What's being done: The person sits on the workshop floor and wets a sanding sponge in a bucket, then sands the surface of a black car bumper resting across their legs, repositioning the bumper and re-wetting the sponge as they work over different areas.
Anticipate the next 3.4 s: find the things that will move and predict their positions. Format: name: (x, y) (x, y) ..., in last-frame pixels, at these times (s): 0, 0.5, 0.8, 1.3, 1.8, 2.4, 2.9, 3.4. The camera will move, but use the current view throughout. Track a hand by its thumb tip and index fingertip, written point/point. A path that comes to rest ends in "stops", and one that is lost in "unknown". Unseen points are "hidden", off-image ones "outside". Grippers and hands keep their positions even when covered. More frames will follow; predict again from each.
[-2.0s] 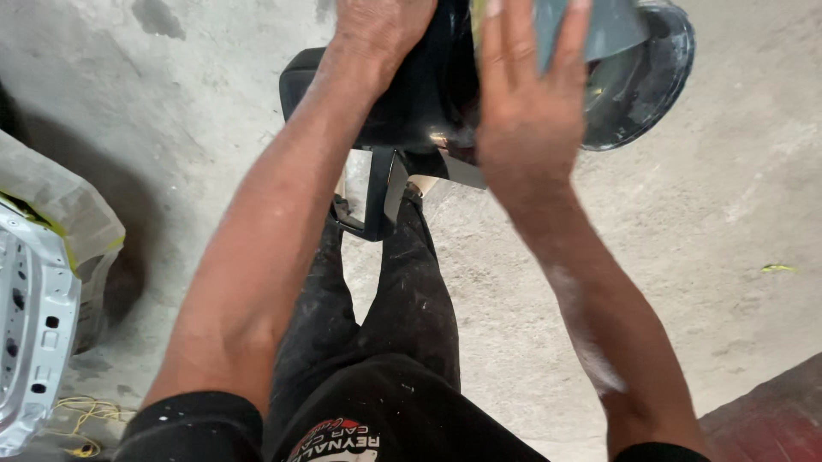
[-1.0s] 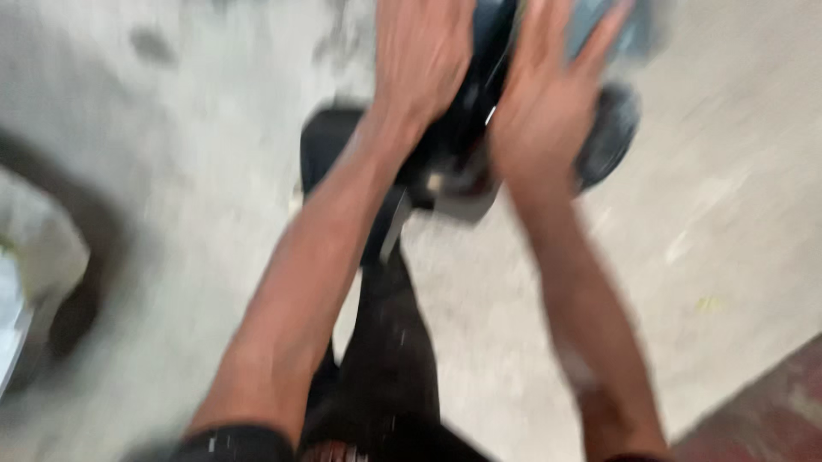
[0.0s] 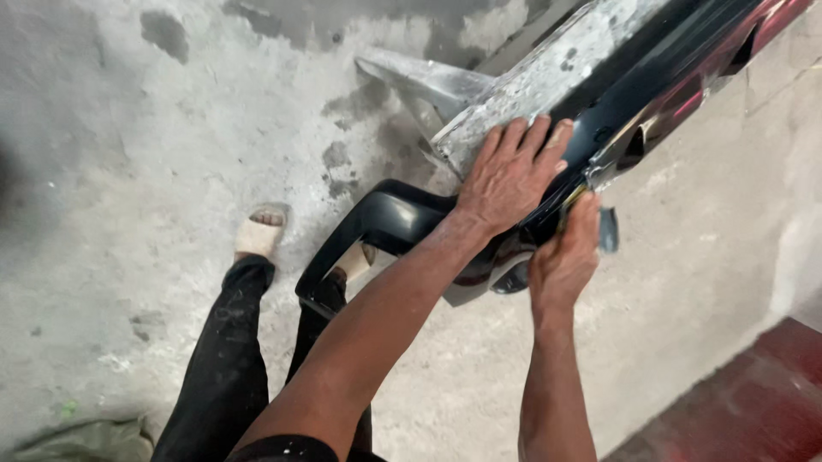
black car bumper: (578, 160) (573, 179) (542, 196) (493, 213) (517, 187) (481, 184) (491, 195) hidden
yellow sanding sponge with gray sandpaper: (588, 221) (569, 238) (571, 224) (540, 237) (512, 233) hidden hidden (475, 285)
left hand: (558, 165)/(561, 122) (555, 175)/(557, 130) (530, 168)/(535, 128) (502, 147)/(498, 121) (504, 143)/(508, 104) (494, 134)/(501, 95) (508, 157)/(513, 109) unknown
right hand: (547, 249)/(565, 209) (549, 246)/(573, 214) (551, 237)/(569, 210) (506, 251)/(538, 229) (502, 254)/(527, 232) (439, 276)/(434, 265) (458, 281)/(450, 271) (476, 292)/(477, 278)

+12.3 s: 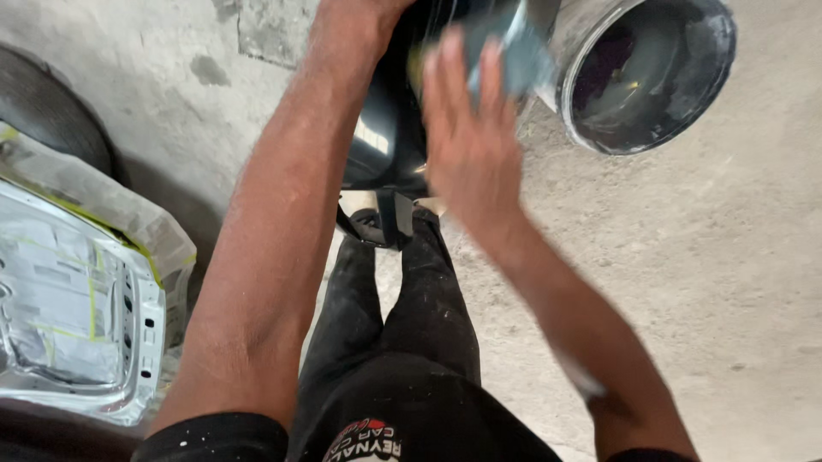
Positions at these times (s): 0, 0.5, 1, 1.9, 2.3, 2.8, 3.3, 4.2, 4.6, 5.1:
black car bumper: hidden hidden (426, 81) (426, 81) (426, 81) (426, 81) (426, 81) (386, 20) (378, 47) (392, 38)
yellow sanding sponge with gray sandpaper: (485, 59) (632, 120) (570, 244) (641, 218) (615, 187) (627, 178) (599, 117) (605, 61) (602, 56) (611, 42)
right hand: (445, 85)/(430, 24) (626, 149)/(633, 114) (558, 249)/(566, 237) (637, 224)/(651, 214) (614, 193)/(615, 179) (629, 183)/(639, 172) (588, 106)/(589, 102) (596, 68)/(608, 58) (585, 62)/(592, 32) (585, 59)/(592, 44)

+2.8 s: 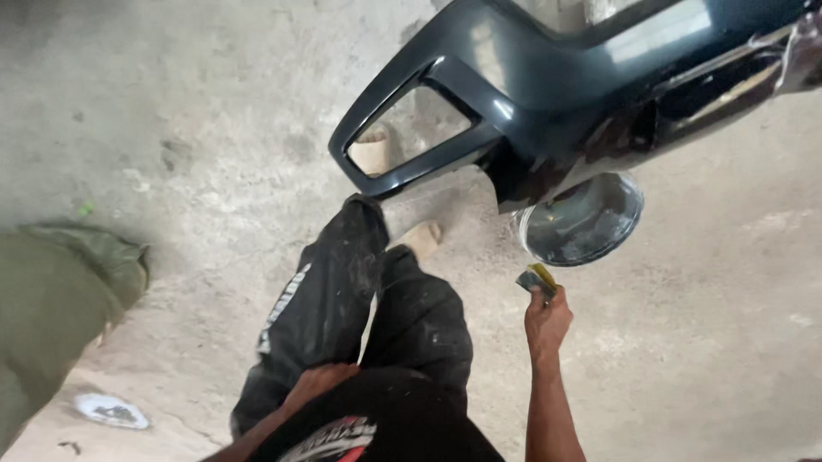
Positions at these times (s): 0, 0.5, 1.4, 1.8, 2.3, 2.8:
black car bumper: (604, 96) (604, 96) (623, 44) (612, 55) (631, 65) (632, 80)
yellow sanding sponge with gray sandpaper: (537, 281) (542, 230) (561, 200) stops
left hand: (357, 380)/(358, 372) (379, 191)/(380, 179) (427, 45)/outside (370, 77)/(351, 0) (434, 10)/outside (466, 20)/outside
right hand: (538, 285)/(545, 283) (544, 218)/(544, 216) (556, 200)/(562, 200) (554, 190)/(570, 177) (549, 188)/(556, 183) (553, 193)/(566, 197)

